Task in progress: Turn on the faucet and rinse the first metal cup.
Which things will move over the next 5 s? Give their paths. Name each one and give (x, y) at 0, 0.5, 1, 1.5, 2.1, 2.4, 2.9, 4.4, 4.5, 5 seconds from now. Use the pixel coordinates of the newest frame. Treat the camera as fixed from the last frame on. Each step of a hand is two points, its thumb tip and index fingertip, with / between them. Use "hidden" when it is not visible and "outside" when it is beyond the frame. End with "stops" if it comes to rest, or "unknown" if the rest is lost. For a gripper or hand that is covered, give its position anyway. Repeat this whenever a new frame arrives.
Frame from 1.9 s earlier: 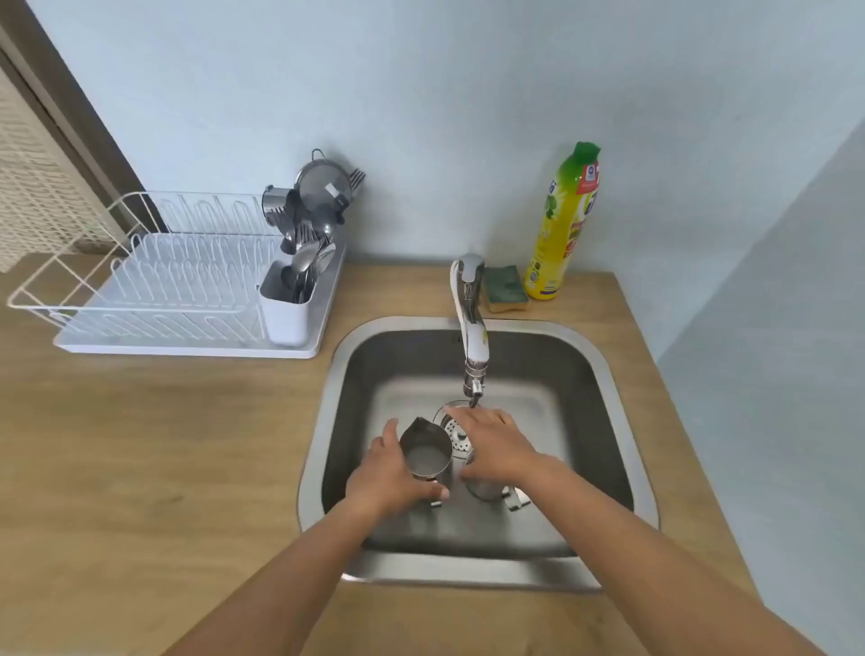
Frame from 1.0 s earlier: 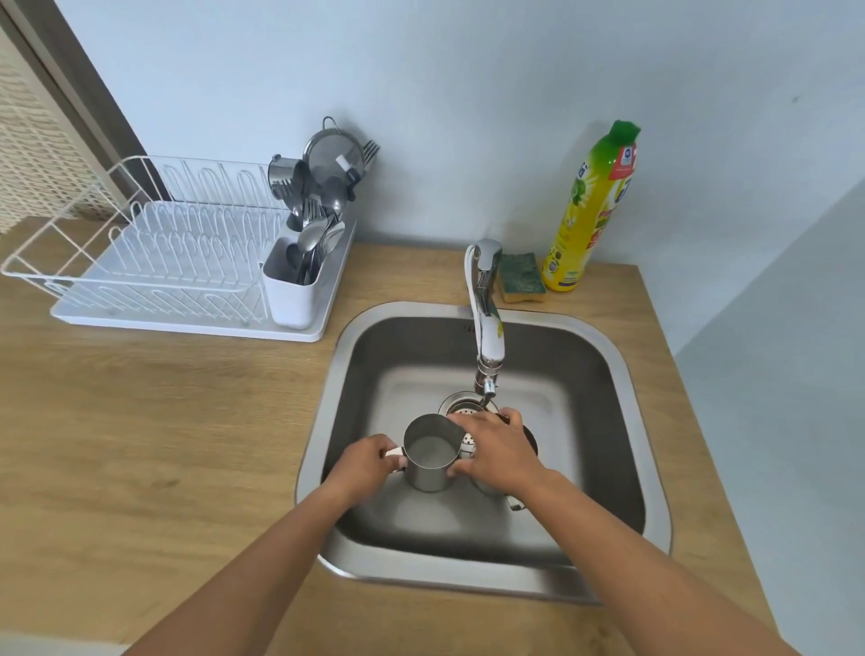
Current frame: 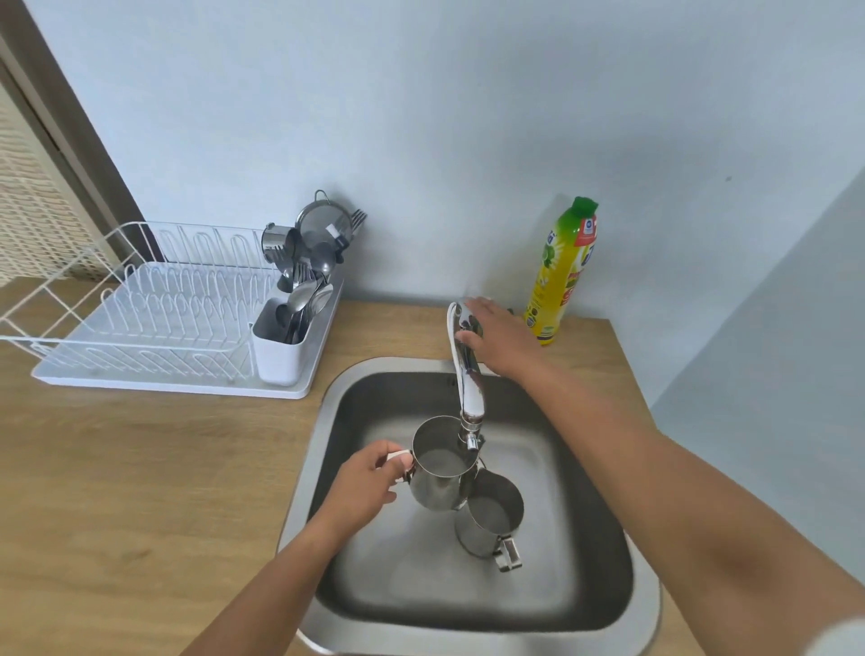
stainless steel pitcher cup: (443, 463) (443, 458) (448, 460) (447, 462) (444, 463) (450, 466) (454, 478) (454, 499) (454, 502) (448, 504)
stainless steel pitcher cup: (489, 514) (489, 514) (489, 514) (489, 514) (488, 510) (503, 495) (524, 451) stops
left hand: (406, 455)/(409, 462) (407, 450)/(411, 459) (411, 451)/(415, 460) (409, 452)/(413, 461) (407, 453)/(409, 464) (411, 456)/(413, 467) (417, 468)/(419, 479) (417, 475)/(416, 483) (415, 471)/(413, 483) (408, 463)/(407, 467)
right hand: (459, 330)/(467, 299) (452, 324)/(461, 301) (461, 315)/(460, 304) (465, 309)/(466, 310) (469, 534)/(511, 466) (487, 514)/(521, 458) (516, 457)/(547, 413) (456, 500)/(470, 466) (455, 492)/(467, 469) (461, 464)/(462, 502)

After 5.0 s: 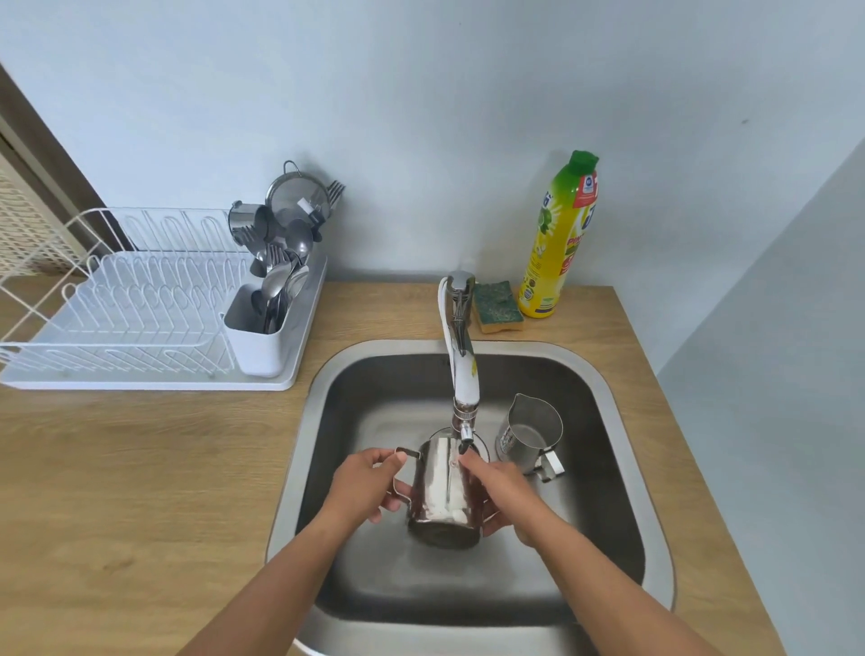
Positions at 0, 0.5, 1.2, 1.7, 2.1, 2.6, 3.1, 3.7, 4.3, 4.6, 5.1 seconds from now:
stainless steel pitcher cup: (446, 492) (453, 490) (468, 485) (455, 449) (416, 475) (470, 482) (444, 483) (458, 465) (461, 481) (461, 479) (458, 485)
left hand: (402, 453)/(402, 456) (410, 443)/(406, 462) (425, 503)/(427, 494) (428, 470)/(426, 467) (386, 453)/(382, 459) (428, 496)/(423, 498) (406, 466)/(405, 474) (421, 463)/(416, 468) (418, 461)/(418, 469) (418, 461)/(419, 468) (407, 454)/(407, 457)
right hand: (459, 451)/(461, 489) (466, 437)/(456, 479) (457, 519)/(488, 451) (464, 487)/(474, 425) (424, 512)/(444, 454) (469, 524)/(489, 458) (454, 505)/(467, 447) (465, 493)/(479, 435) (466, 490)/(478, 441) (466, 489)/(478, 442) (452, 455)/(475, 442)

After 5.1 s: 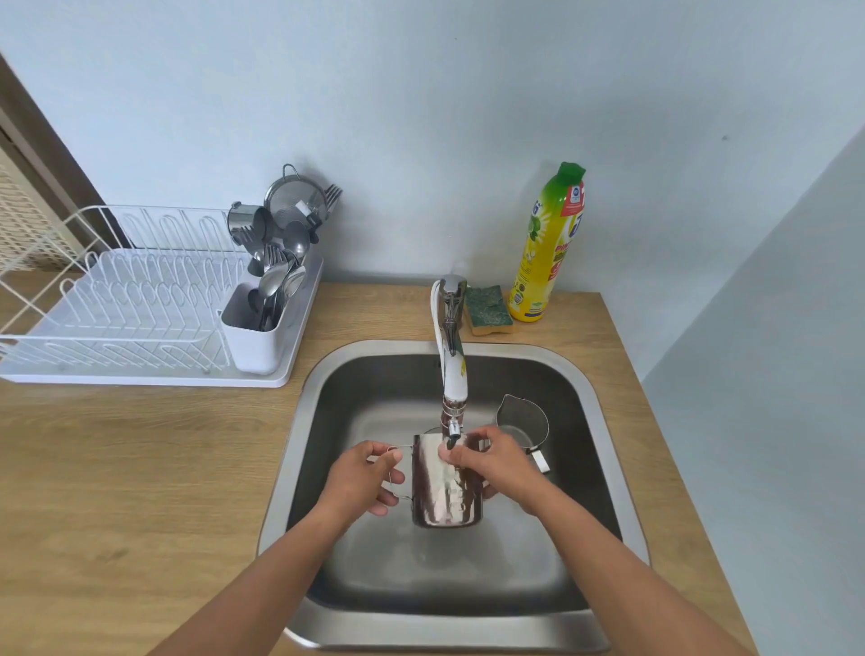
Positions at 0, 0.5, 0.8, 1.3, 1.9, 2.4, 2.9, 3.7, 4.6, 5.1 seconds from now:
stainless steel pitcher cup: (446, 482) (446, 489) (445, 485) (463, 489) (450, 429) (401, 462) (457, 483) (445, 469) (444, 466) (435, 480)
left hand: (397, 451)/(397, 454) (400, 452)/(400, 468) (400, 457)/(400, 459) (412, 488)/(418, 486) (411, 457)/(412, 444) (367, 442)/(372, 435) (404, 489)/(408, 487) (399, 462)/(402, 461) (397, 461)/(397, 466) (390, 442)/(395, 451)
right hand: (441, 452)/(463, 440) (450, 438)/(455, 479) (450, 443)/(459, 470) (447, 485)/(477, 429) (460, 466)/(465, 398) (419, 494)/(430, 445) (454, 512)/(470, 453) (458, 491)/(459, 433) (458, 485)/(458, 427) (441, 453)/(450, 438)

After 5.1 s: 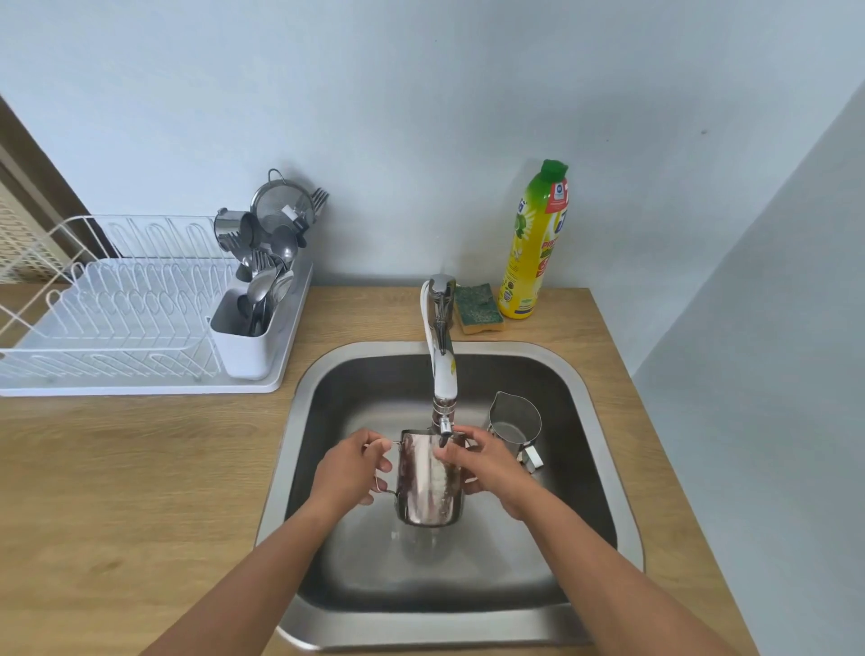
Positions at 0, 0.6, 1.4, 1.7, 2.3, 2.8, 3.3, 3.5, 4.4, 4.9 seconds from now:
stainless steel pitcher cup: (430, 479) (430, 484) (442, 489) (456, 501) (457, 457) (433, 424) (398, 480) (420, 500) (443, 435) (425, 494)
left hand: (383, 443)/(389, 452) (384, 442)/(389, 458) (393, 460)/(399, 471) (406, 472)/(412, 481) (409, 462)/(413, 458) (394, 435)/(395, 427) (364, 444)/(367, 449) (372, 460)/(378, 466) (394, 445)/(397, 443) (373, 462)/(376, 466)
right hand: (435, 452)/(444, 436) (440, 438)/(441, 466) (422, 448)/(451, 459) (432, 474)/(468, 449) (450, 489)/(469, 420) (435, 463)/(453, 394) (406, 501)/(424, 453) (425, 504)/(443, 459) (446, 474)/(454, 403) (428, 494)/(439, 448)

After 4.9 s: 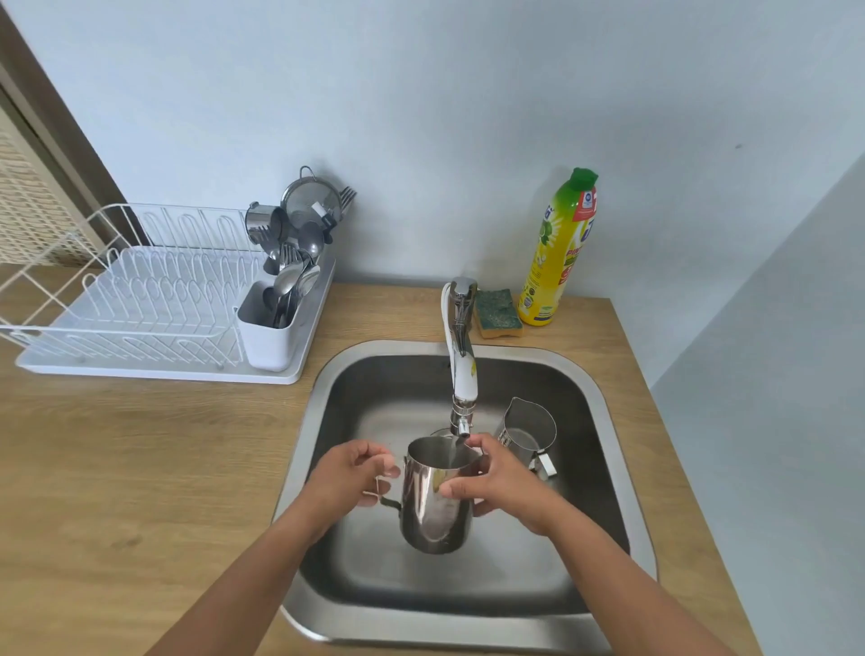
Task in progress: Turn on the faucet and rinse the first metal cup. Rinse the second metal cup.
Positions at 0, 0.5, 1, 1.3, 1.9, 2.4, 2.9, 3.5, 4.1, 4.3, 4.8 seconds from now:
stainless steel pitcher cup: (438, 494) (448, 477) (456, 465) (457, 470) (450, 477) (447, 481) (446, 483) (438, 494) (403, 447) (397, 430) (379, 415)
left hand: (388, 459)/(390, 463) (404, 461)/(404, 462) (410, 455)/(412, 458) (412, 456)/(415, 460) (406, 448)/(409, 454) (406, 443)/(407, 451) (404, 455)/(402, 446) (405, 458)/(411, 467) (372, 414)/(376, 407) (382, 417)/(375, 398) (369, 445)/(363, 445)
right hand: (441, 494)/(454, 449) (463, 497)/(464, 437) (470, 494)/(467, 431) (471, 494)/(468, 433) (461, 485)/(461, 436) (449, 454)/(455, 449) (458, 444)/(457, 468) (462, 446)/(446, 499) (533, 452)/(556, 464) (534, 449)/(540, 465) (532, 470)/(518, 479)

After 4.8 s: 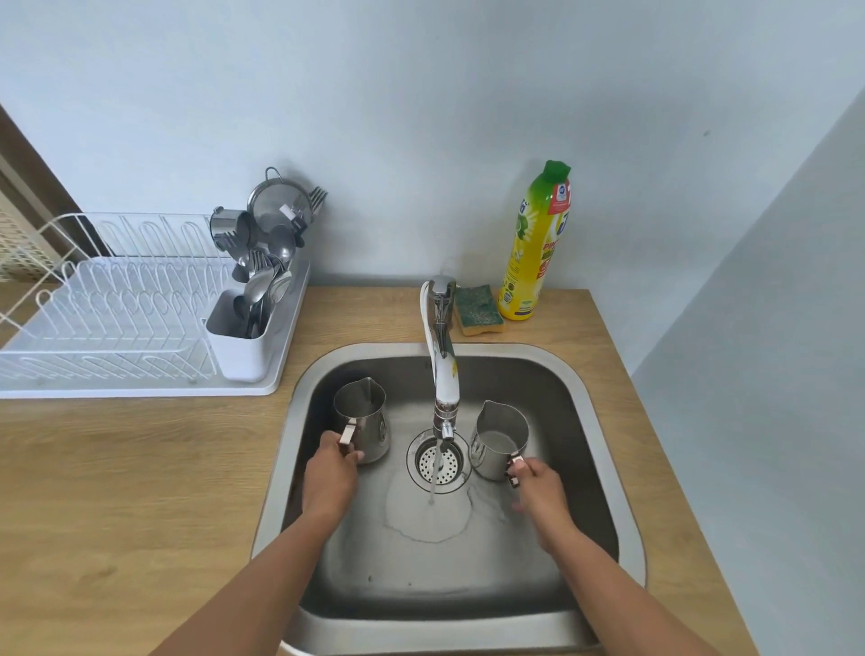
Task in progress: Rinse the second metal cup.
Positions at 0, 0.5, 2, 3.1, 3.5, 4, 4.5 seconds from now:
stainless steel pitcher cup: (499, 440) (439, 466) (442, 483) (436, 487) (462, 496) (444, 444) (435, 447)
left hand: (353, 452)/(347, 452) (369, 456)/(331, 430) (439, 485)/(422, 454) (431, 459)/(428, 476) (449, 514)/(436, 479) (449, 477)/(428, 415) (435, 478)/(412, 411)
right hand: (519, 466)/(506, 476) (482, 476)/(469, 487) (482, 447)/(479, 463) (479, 454)/(477, 475) (481, 458)/(485, 467) (489, 460)/(487, 465) (471, 458)/(465, 460)

